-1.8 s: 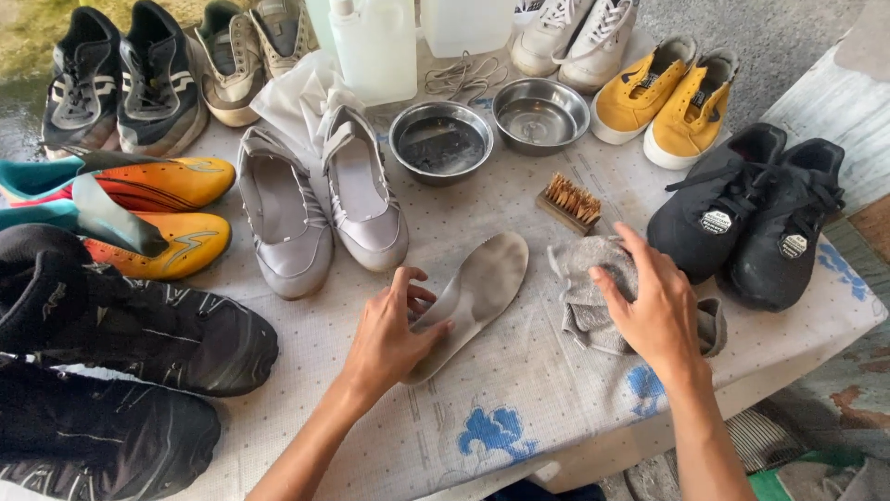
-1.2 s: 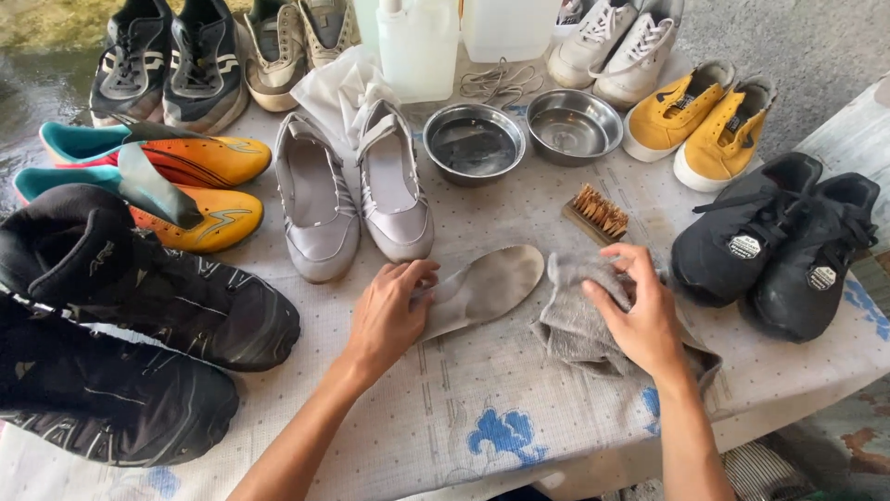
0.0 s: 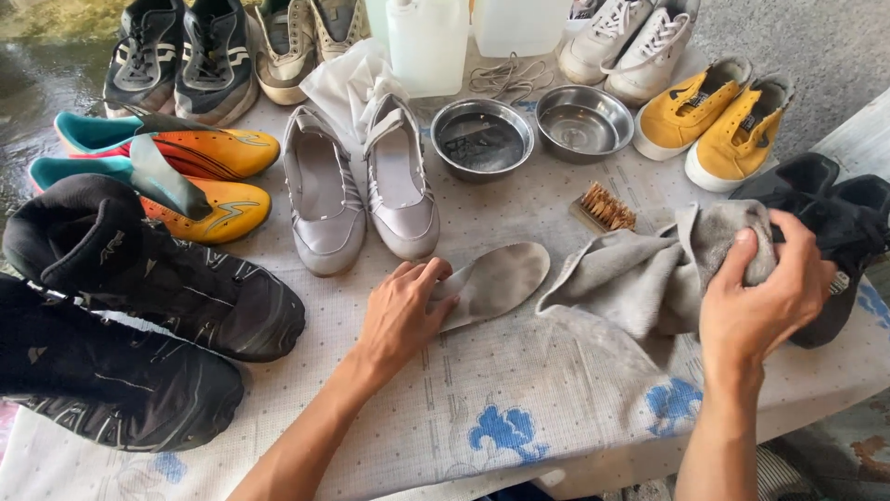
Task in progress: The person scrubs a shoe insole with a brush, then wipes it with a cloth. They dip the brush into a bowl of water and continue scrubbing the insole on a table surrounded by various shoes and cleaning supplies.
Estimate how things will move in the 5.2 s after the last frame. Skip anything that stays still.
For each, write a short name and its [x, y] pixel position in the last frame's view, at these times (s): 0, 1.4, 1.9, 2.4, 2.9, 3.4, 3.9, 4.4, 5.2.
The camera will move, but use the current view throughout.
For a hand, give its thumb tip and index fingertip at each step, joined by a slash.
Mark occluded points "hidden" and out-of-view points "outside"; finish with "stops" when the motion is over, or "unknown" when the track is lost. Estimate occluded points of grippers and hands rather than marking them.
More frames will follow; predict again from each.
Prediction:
gray shoe insole: [476, 291] [480, 290] [477, 291] [479, 291] [480, 288] [472, 296] [462, 303] [463, 302] [470, 302]
gray cloth: [661, 276] [647, 297] [742, 294] [689, 306] [650, 307] [605, 282] [580, 288] stops
left hand: [455, 304]/[443, 279] [459, 297]/[448, 287] [459, 297]/[444, 290] [461, 297]/[446, 288] [465, 308]/[450, 285] [454, 297]/[456, 283] stops
right hand: [756, 230]/[771, 217] [625, 311]/[655, 277] [813, 253]/[790, 225] [633, 282]/[655, 242] [629, 299]/[652, 285] [554, 272]/[540, 254] [499, 307]/[489, 289] [499, 324]/[483, 325] [511, 319]/[496, 325]

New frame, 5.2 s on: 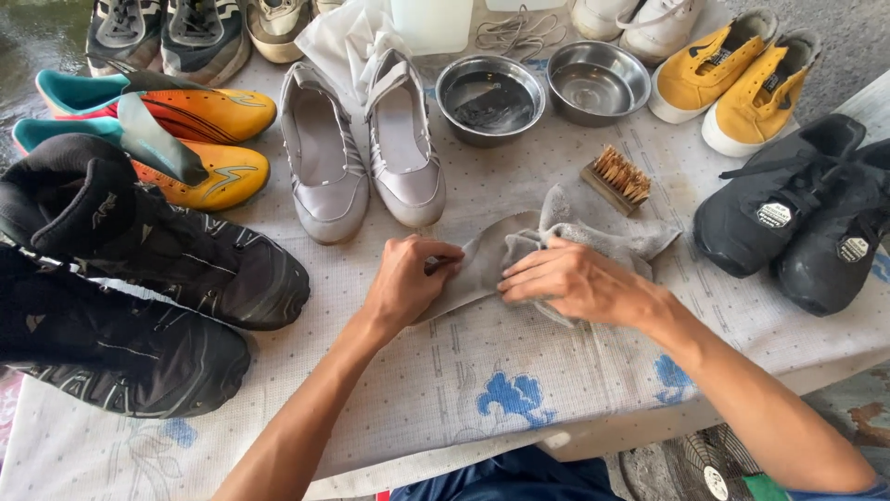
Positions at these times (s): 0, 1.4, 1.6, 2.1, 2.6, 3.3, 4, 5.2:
gray shoe insole: [476, 271] [485, 266] [455, 294] [457, 291] [481, 272] [487, 270] [492, 271] [466, 283]
gray cloth: [587, 253] [606, 242] [585, 250] [571, 259] [591, 245] [608, 244] [622, 242] [591, 283]
left hand: [455, 265]/[464, 254] [457, 267]/[467, 256] [456, 268]/[468, 258] [456, 266]/[467, 258] [455, 270]/[468, 261] [457, 270]/[465, 262] [469, 284]/[473, 265] [459, 284]/[471, 261]
right hand: [519, 289]/[503, 295] [535, 211]/[527, 199] [478, 274]/[474, 270] [486, 260]/[480, 254] [526, 218]/[529, 216] [548, 225]/[539, 214] [551, 216]/[543, 199] [486, 291]/[479, 286]

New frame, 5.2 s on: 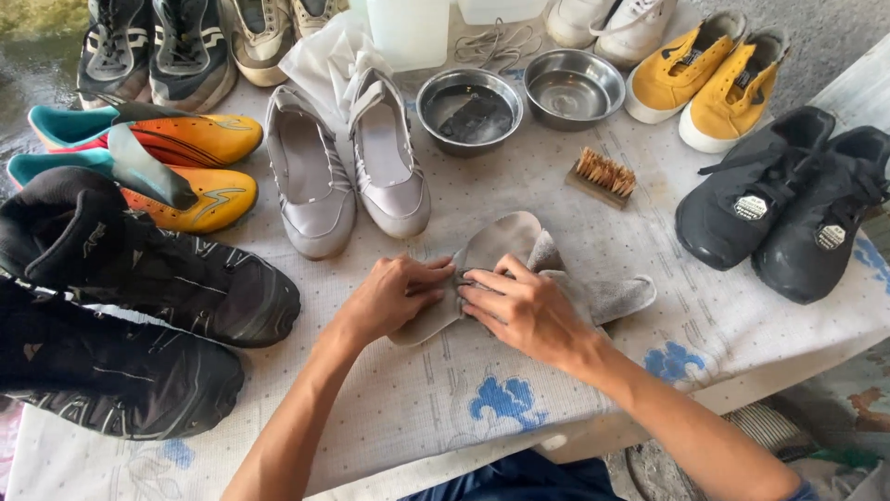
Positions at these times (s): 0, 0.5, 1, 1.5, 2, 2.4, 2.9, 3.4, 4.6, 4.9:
gray shoe insole: [452, 292] [457, 285] [455, 293] [484, 280] [488, 284] [488, 283] [496, 289] stops
gray cloth: [563, 285] [565, 281] [560, 250] [662, 249] [656, 244] stops
black brush with white bristles: [469, 116] [469, 116] [469, 116] [469, 116] [469, 116] [451, 109] [456, 93] [461, 72] [450, 76] [450, 82]
left hand: [445, 293]/[456, 270] [446, 296]/[460, 272] [441, 300]/[455, 275] [474, 302]/[470, 281] [465, 284]/[465, 265] [466, 285]/[465, 260] [478, 304]/[481, 278] [474, 302]/[477, 271] stops
right hand: [472, 299]/[465, 294] [480, 287]/[472, 281] [464, 256]/[461, 251] [591, 224]/[597, 210] [494, 127]/[476, 118] [468, 124]/[446, 99] [458, 119]/[455, 71] [461, 96]/[458, 52] [457, 96]/[443, 56] [457, 101]/[443, 61]

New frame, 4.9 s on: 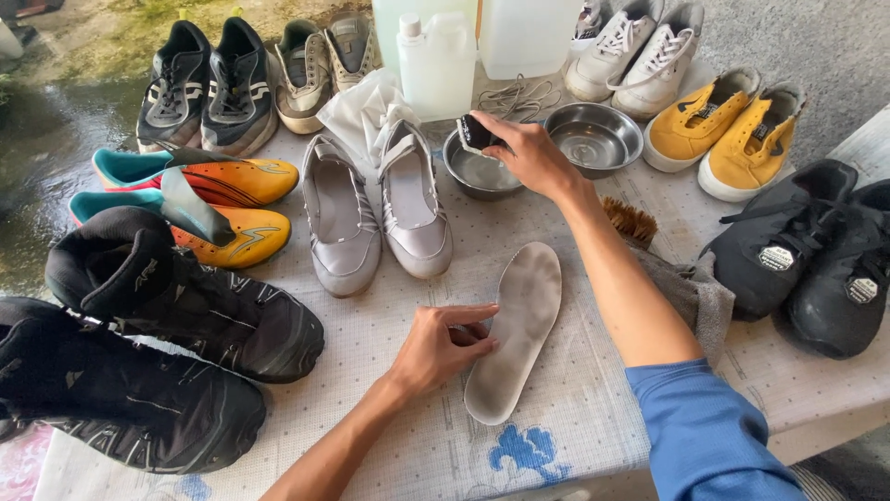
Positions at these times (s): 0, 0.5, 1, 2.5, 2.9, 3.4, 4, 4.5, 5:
black brush with white bristles: [477, 134] [479, 134] [479, 134] [483, 124] [481, 136] [487, 102] [479, 130] [489, 90] [482, 105]
left hand: [491, 348]/[497, 312] [493, 350]/[496, 314] [489, 329]/[504, 311] [479, 327]/[477, 309] [472, 322]/[476, 311] stops
right hand: [482, 149]/[470, 113] [486, 153]/[472, 117] [485, 153]/[473, 119] [487, 140]/[485, 101] [490, 147]/[482, 114] [494, 124]/[487, 95] [486, 135]/[482, 109] [495, 109]/[495, 74] [491, 120]/[488, 86]

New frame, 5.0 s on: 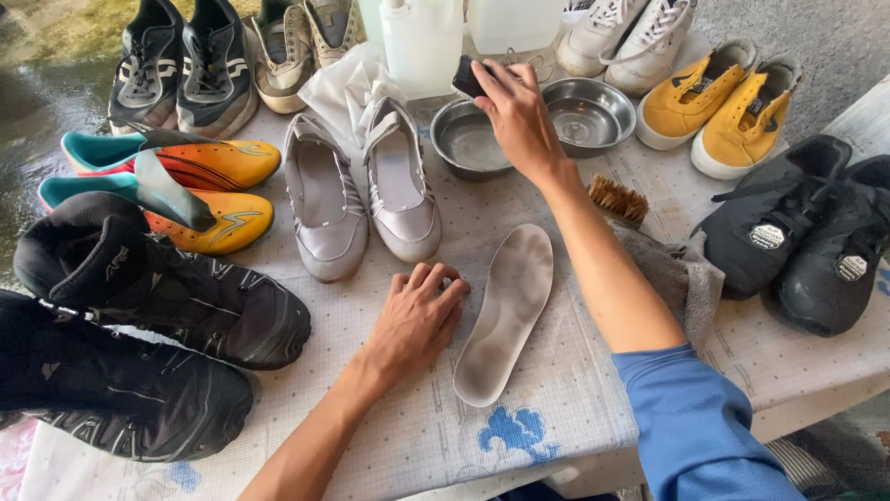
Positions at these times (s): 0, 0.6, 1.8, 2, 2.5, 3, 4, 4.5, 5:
black brush with white bristles: [470, 79] [479, 86] [490, 42] [483, 83] [582, 83] [571, 113] [587, 76] stops
left hand: [461, 305]/[466, 292] [457, 293]/[465, 279] [460, 302]/[468, 288] [465, 302]/[475, 292] [479, 312]/[481, 309] [478, 311]/[482, 308] [480, 313]/[484, 302] [480, 324]/[494, 303] [464, 306]/[475, 285]
right hand: [480, 97]/[477, 60] [485, 101]/[482, 69] [503, 71]/[502, 33] [502, 73]/[502, 44] [571, 90]/[570, 72] [575, 114]/[570, 99] [578, 96]/[599, 57] stops

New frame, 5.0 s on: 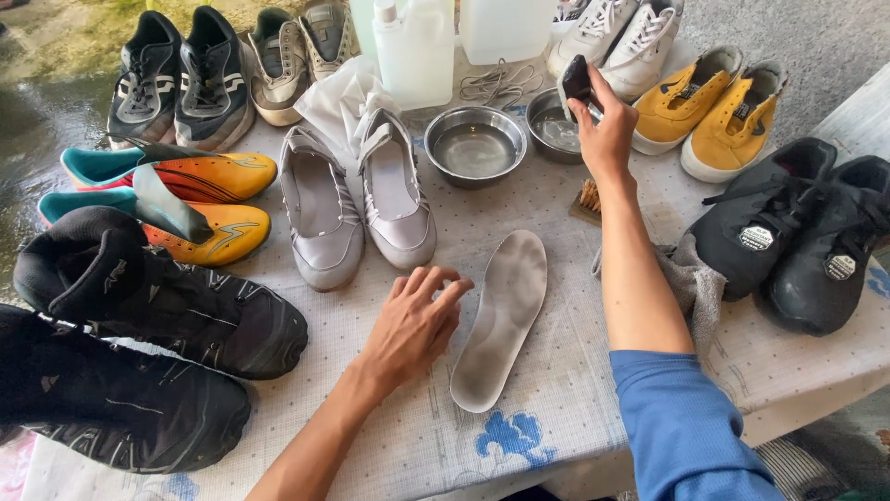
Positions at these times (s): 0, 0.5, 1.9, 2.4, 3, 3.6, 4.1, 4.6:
black brush with white bristles: [576, 86] [573, 84] [559, 96] [560, 95] [560, 97] [573, 68] [589, 49] [594, 57]
left hand: [457, 310]/[468, 289] [459, 316]/[472, 295] [472, 336]/[493, 319] [473, 338]/[493, 320] [471, 336]/[492, 320] [471, 339]/[493, 320] [471, 335]/[486, 330] [470, 337]/[485, 331]
right hand: [569, 102]/[590, 64] [572, 102]/[587, 65] [553, 111]/[563, 75] [555, 111]/[563, 73] [553, 113]/[563, 74] [575, 84]/[581, 38] [593, 71]/[592, 41] [595, 80]/[594, 52]

